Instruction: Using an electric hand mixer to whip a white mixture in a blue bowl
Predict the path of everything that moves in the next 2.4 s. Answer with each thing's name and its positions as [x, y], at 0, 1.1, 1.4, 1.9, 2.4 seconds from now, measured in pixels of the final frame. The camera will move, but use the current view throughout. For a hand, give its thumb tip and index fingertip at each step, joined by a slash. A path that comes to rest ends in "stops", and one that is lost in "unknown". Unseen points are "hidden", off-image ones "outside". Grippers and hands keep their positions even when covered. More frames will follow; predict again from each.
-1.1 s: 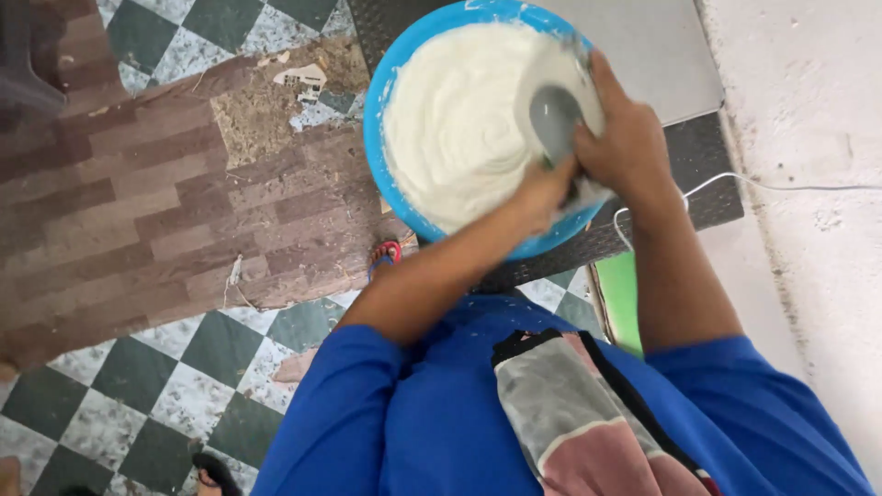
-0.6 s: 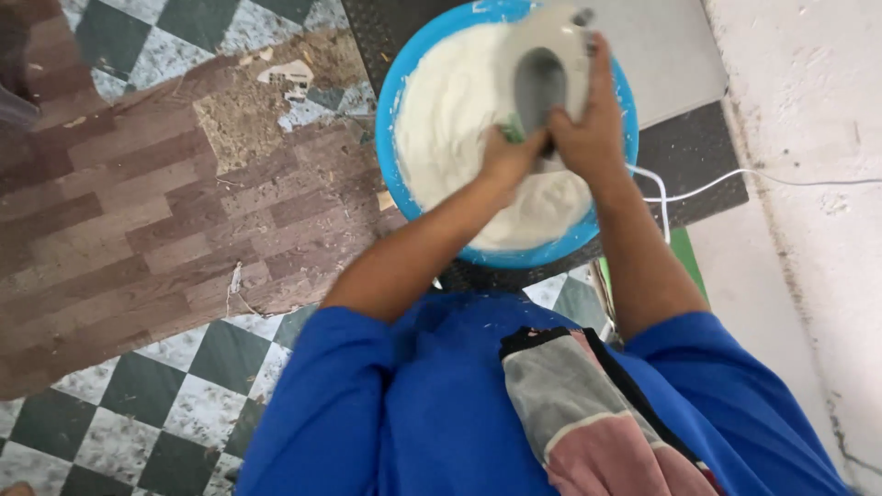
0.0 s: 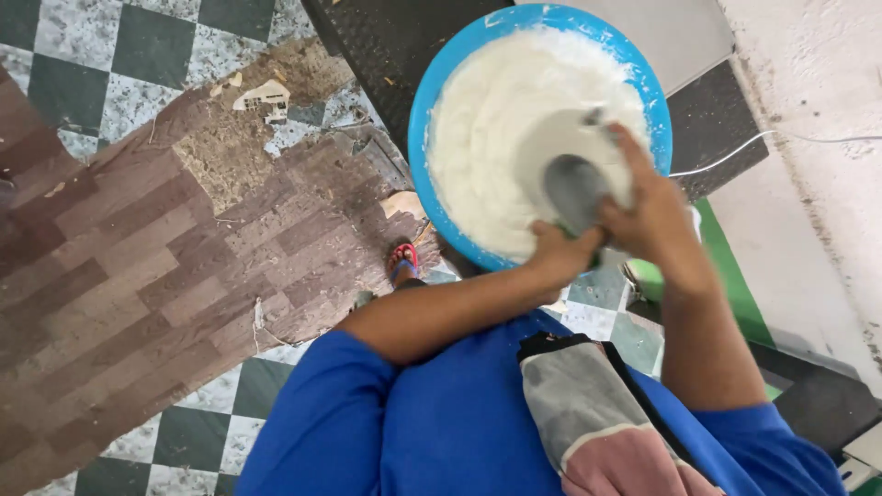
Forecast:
white and grey electric hand mixer: [579, 176] [677, 110] [621, 45] [492, 184] [669, 200]
left hand: [600, 210]/[581, 216] [544, 241]/[523, 207] [460, 260]/[427, 239] [459, 250]/[437, 220] [441, 210]/[421, 177]
right hand: [609, 194]/[615, 114] [716, 106]/[724, 31] [654, 31]/outside [528, 203]/[508, 123] [699, 210]/[704, 137]

